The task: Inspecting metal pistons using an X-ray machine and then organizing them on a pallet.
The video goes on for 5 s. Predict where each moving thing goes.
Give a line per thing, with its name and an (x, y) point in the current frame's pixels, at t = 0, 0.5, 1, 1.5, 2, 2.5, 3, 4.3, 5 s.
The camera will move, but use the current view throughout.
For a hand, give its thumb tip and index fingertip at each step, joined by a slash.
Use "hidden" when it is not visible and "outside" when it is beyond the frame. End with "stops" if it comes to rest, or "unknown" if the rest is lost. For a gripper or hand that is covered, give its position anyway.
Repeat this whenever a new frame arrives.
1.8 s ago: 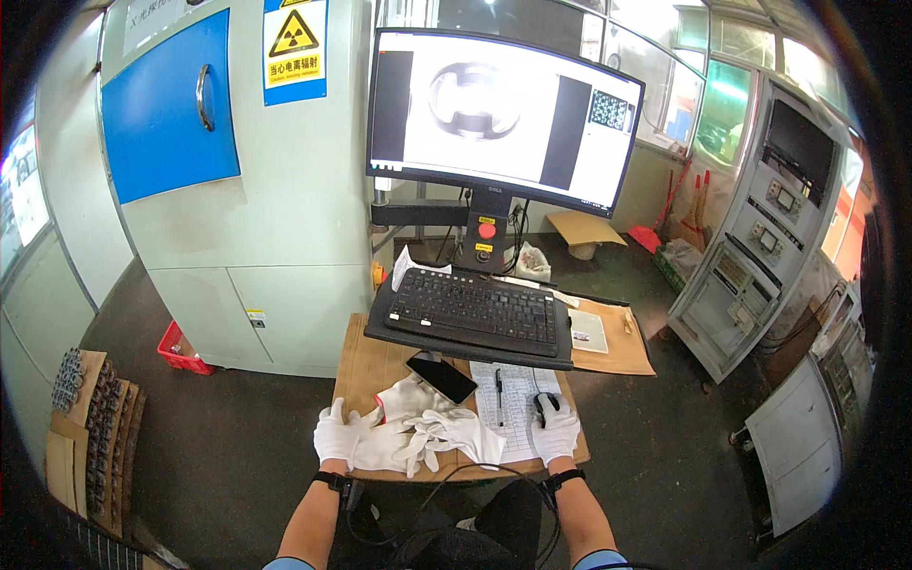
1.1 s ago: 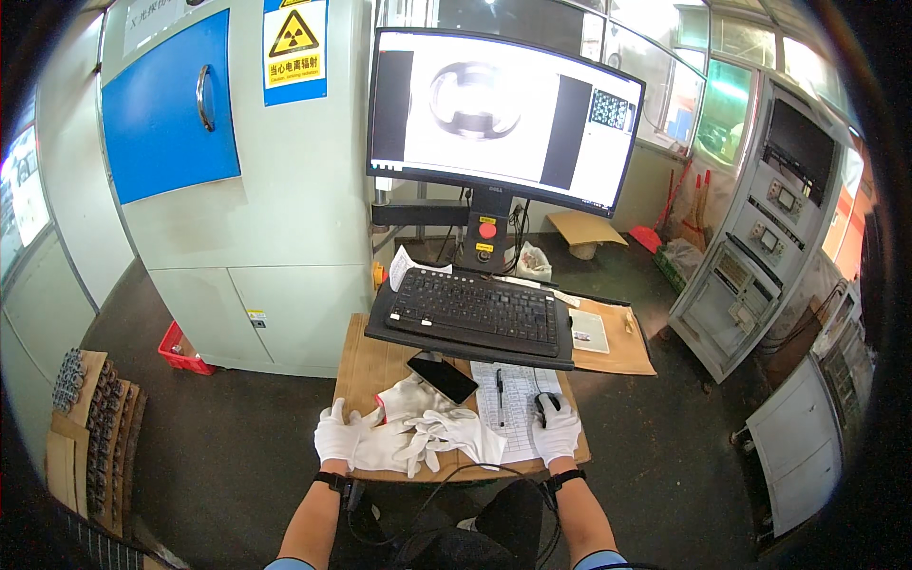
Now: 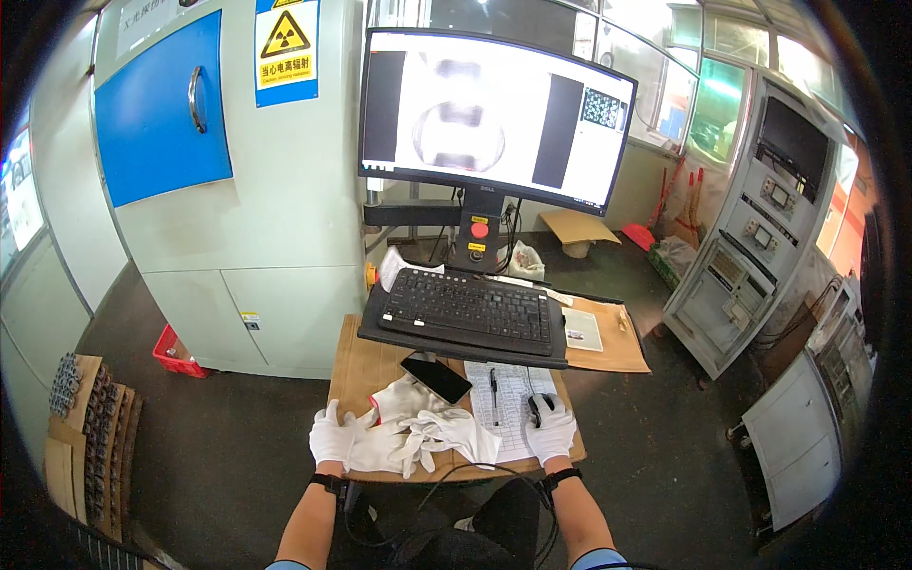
blue X-ray cabinet door: (164, 115) (164, 115) (164, 115) (164, 115) (164, 115) (164, 115) (164, 115) (146, 151) (68, 191)
left hand: (350, 416)/(334, 403) (348, 419)/(333, 406) (351, 410)/(335, 396) (352, 413)/(337, 399) (353, 424)/(338, 404) (316, 431)/(311, 429) (160, 549)/(167, 555) (108, 478)/(112, 480) (86, 443)/(86, 447)
right hand: (532, 420)/(538, 397) (531, 423)/(536, 400) (539, 409)/(548, 386) (541, 412)/(550, 391) (542, 431)/(551, 406) (517, 454)/(542, 448) (261, 397)/(278, 392) (175, 134)/(184, 149) (36, 251)/(41, 239)

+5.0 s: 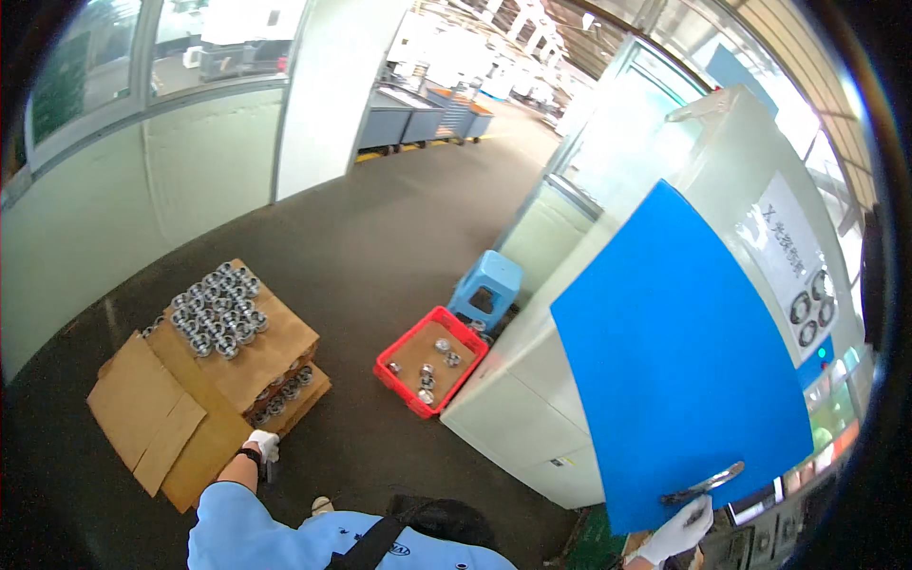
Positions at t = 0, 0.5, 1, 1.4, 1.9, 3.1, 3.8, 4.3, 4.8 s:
blue X-ray cabinet door: (678, 363) (672, 378) (636, 358) (474, 218) (464, 181) stops
pair of metal pistons: hidden hidden hidden hidden (623, 327) (594, 331) (628, 355) (560, 436) (525, 500)
pair of metal pistons: hidden hidden hidden hidden (633, 339) (633, 339) (606, 332) hidden hidden
left hand: (279, 433)/(280, 440) (326, 450)/(327, 455) (264, 495)/(263, 498) (292, 475)/(293, 478) (429, 413)/(423, 417) (594, 324)/(593, 330) (628, 346)/(627, 338) (559, 424)/(552, 428) (517, 501)/(515, 494)
right hand: (703, 501)/(712, 498) (602, 527)/(614, 515) (511, 481)/(513, 462) (444, 457)/(438, 429) (587, 467)/(585, 458) (678, 418)/(679, 407) (610, 330)/(603, 319) (592, 265)/(591, 258) (623, 232)/(620, 224)

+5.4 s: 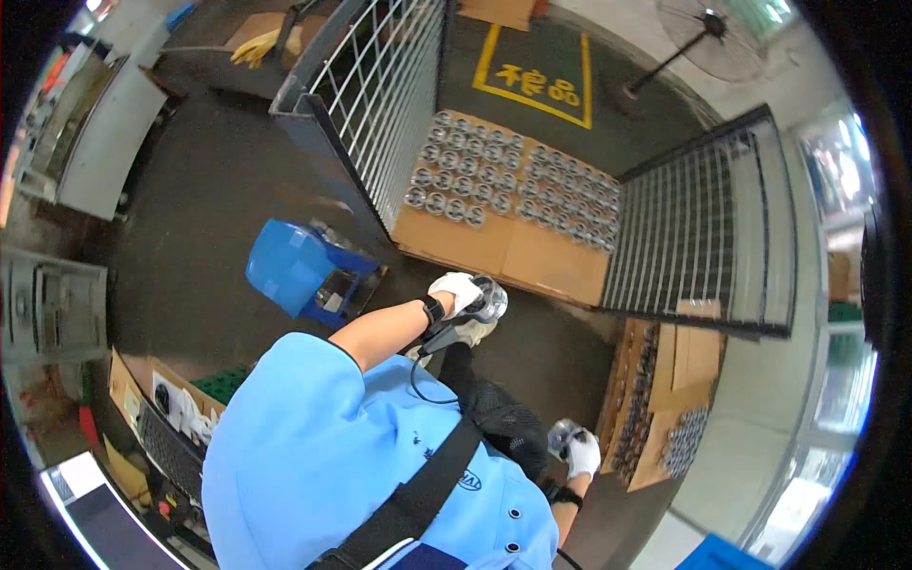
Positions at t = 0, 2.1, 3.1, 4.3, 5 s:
pair of metal pistons: (484, 301) (410, 242) (411, 235) stops
pair of metal pistons: (566, 439) (455, 252) (452, 244) stops
left hand: (477, 295)/(474, 296) (417, 250)/(407, 245) (423, 216)/(415, 209) (415, 277)/(415, 277) (423, 310)/(422, 311)
right hand: (573, 435)/(579, 431) (445, 255)/(458, 251) (453, 220)/(463, 214) (544, 345)/(546, 352) (480, 526)/(482, 527)

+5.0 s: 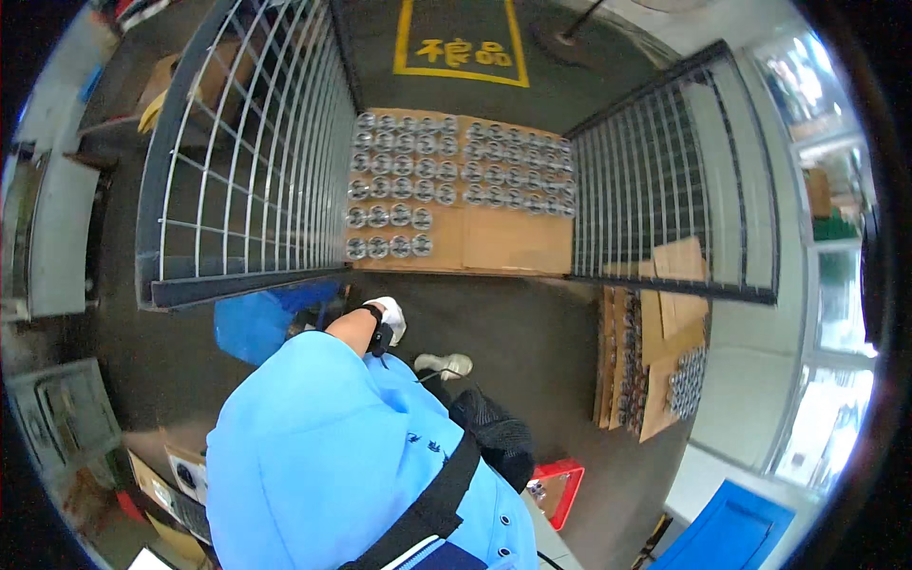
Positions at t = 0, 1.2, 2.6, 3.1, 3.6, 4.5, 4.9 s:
pair of metal pistons: hidden outside outside (590, 563) (585, 530) (473, 441) (483, 381)
pair of metal pistons: hidden outside outside outside outside (566, 407) (540, 376)
left hand: (391, 328)/(391, 327) outside outside outside/(598, 565) (591, 531)/(602, 524) (478, 437)/(465, 437) (482, 381)/(474, 381)
right hand: (495, 513)/(498, 513) outside outside outside outside (563, 405)/(565, 395) (532, 378)/(537, 370)

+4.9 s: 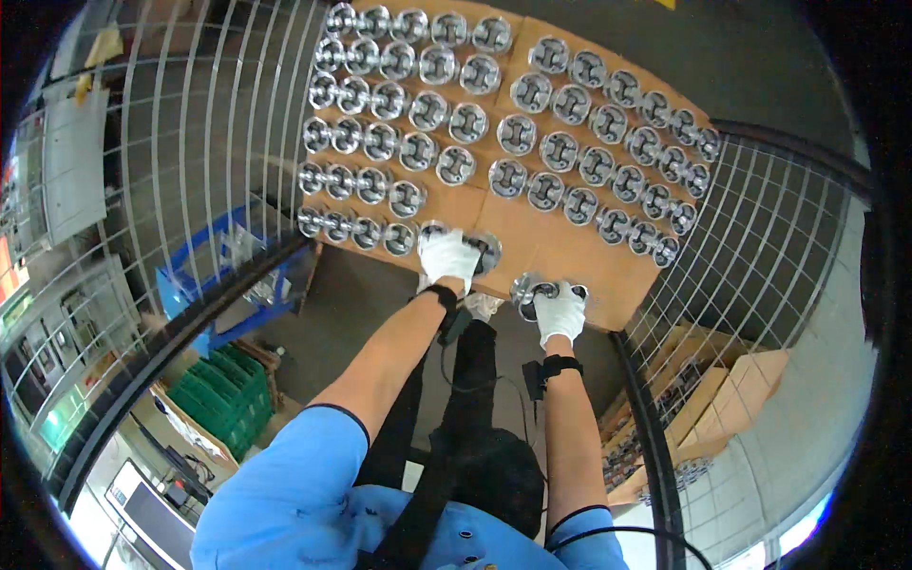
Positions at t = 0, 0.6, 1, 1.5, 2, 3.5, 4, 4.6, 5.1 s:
pair of metal pistons: (460, 247) (458, 220) (461, 218) (460, 217) (468, 205) hidden hidden hidden hidden
pair of metal pistons: (547, 296) (542, 256) (538, 239) (538, 238) (544, 229) hidden hidden hidden hidden
left hand: (459, 247)/(449, 242) (474, 229)/(460, 219) (477, 227)/(463, 221) (478, 230)/(467, 213) (381, 286)/(379, 280) outside outside outside outside
right hand: (534, 291)/(549, 286) (537, 258)/(552, 254) (526, 237)/(542, 235) (522, 242)/(542, 234) (536, 407)/(538, 404) outside outside outside outside

